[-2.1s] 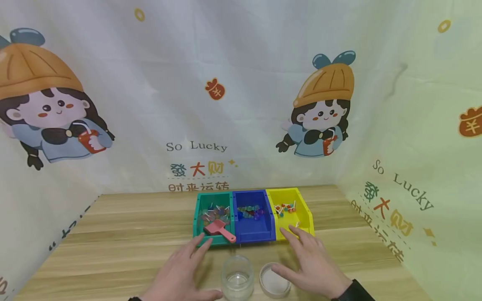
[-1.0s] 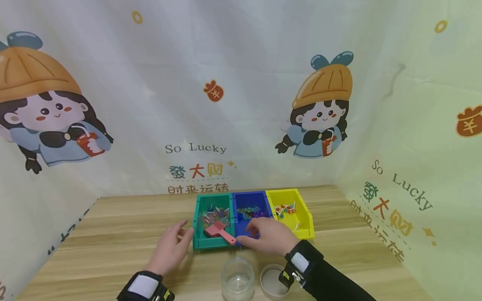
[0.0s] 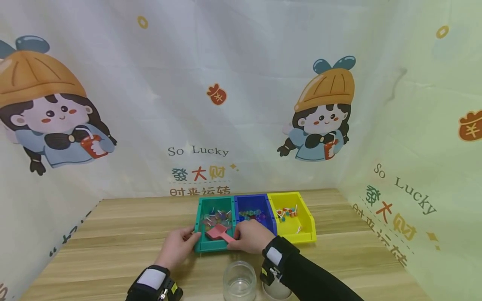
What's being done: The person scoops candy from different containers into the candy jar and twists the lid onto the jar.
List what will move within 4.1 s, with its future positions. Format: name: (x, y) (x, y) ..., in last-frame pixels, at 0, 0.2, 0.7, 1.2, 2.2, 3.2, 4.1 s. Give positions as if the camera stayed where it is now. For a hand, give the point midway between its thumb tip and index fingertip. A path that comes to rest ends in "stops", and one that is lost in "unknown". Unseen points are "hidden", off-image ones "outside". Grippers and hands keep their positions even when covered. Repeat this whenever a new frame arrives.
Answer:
pink plastic scoop: (219, 232) (218, 234) (218, 234) (220, 234) (212, 226) (213, 219) (209, 218)
right hand: (227, 240) (228, 238) (224, 229) (224, 224) (217, 231) (216, 220) (213, 223)

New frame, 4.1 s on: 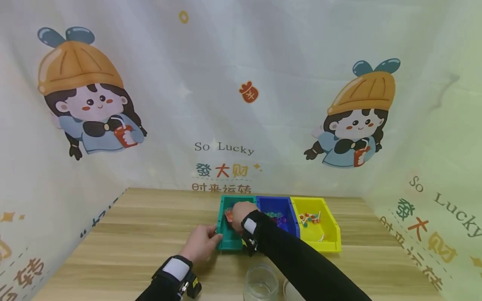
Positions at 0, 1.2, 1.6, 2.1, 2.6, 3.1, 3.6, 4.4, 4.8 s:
pink plastic scoop: (230, 216) (234, 211) (241, 211) (247, 212) (251, 214) (260, 214) (272, 222) (287, 248) (291, 260)
scoopful of pale lollipops: hidden (231, 208) (236, 207) (241, 208) (243, 208) (251, 208) (262, 217) (276, 243) (280, 259)
left hand: (218, 224) (219, 224) (219, 223) (218, 222) (214, 221) (226, 229) (241, 247) (257, 269) (258, 269)
right hand: (233, 221) (237, 221) (245, 226) (252, 226) (259, 225) (268, 224) (282, 232) (301, 253) (304, 258)

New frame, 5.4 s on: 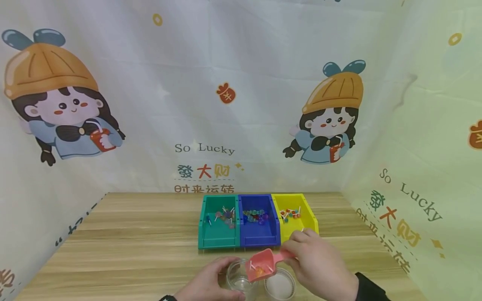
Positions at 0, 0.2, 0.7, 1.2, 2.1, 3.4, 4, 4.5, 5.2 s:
pink plastic scoop: (264, 263) (263, 260) (264, 258) (265, 258) (267, 245) (277, 211) (273, 216) (269, 224) (265, 229)
scoopful of pale lollipops: (258, 271) (253, 269) (239, 281) stops
left hand: (239, 266) (240, 267) (239, 267) (239, 264) (227, 238) (196, 207) (198, 209) (201, 213) (202, 216)
right hand: (273, 252) (272, 250) (272, 248) (275, 248) (276, 238) (284, 213) (278, 215) (271, 219) (269, 224)

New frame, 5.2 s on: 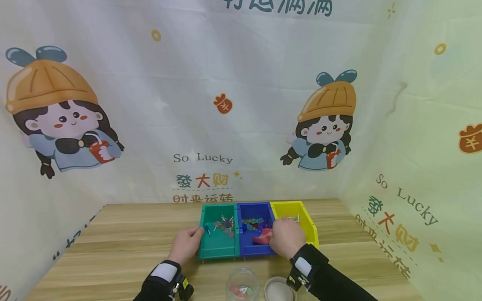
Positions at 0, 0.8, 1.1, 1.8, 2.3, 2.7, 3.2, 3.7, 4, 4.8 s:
pink plastic scoop: (264, 237) (252, 230) (250, 230) (251, 228) (249, 228) (248, 228) (249, 227) (250, 216) (252, 214) (253, 212)
right hand: (268, 231) (252, 227) (250, 228) (251, 224) (250, 225) (249, 226) (251, 225) (252, 222) stops

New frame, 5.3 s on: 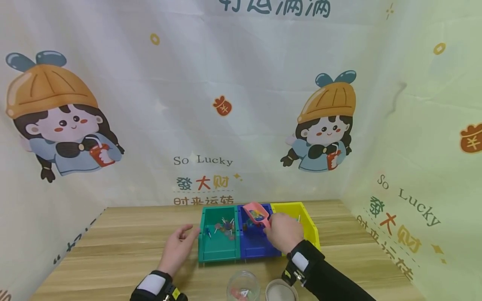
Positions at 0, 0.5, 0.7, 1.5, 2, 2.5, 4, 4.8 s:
pink plastic scoop: (258, 214) (260, 214) (262, 215) (267, 222) (267, 231) (267, 239) (265, 266) (266, 266)
scoopful of blue and yellow lollipops: (257, 215) (260, 216) (262, 216) (268, 224) (267, 231) (268, 242) (254, 278) (240, 293)
left hand: (194, 220) (196, 220) (198, 221) (216, 239) (230, 262) (240, 273) stops
right hand: (260, 224) (264, 223) (267, 223) (276, 228) (277, 235) (279, 242) (270, 255) (272, 255)

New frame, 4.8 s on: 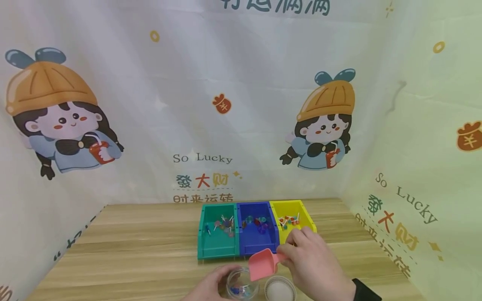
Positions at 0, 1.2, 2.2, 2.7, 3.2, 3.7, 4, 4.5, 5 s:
pink plastic scoop: (264, 263) (265, 244) (287, 217) (301, 219) (301, 226) (297, 232) (293, 233) (285, 227) (284, 224)
left hand: (239, 272) (221, 234) (194, 217) (198, 220) stops
right hand: (270, 252) (274, 240) (292, 219) (302, 217) (303, 221) (300, 225) (294, 227) (282, 223) (280, 223)

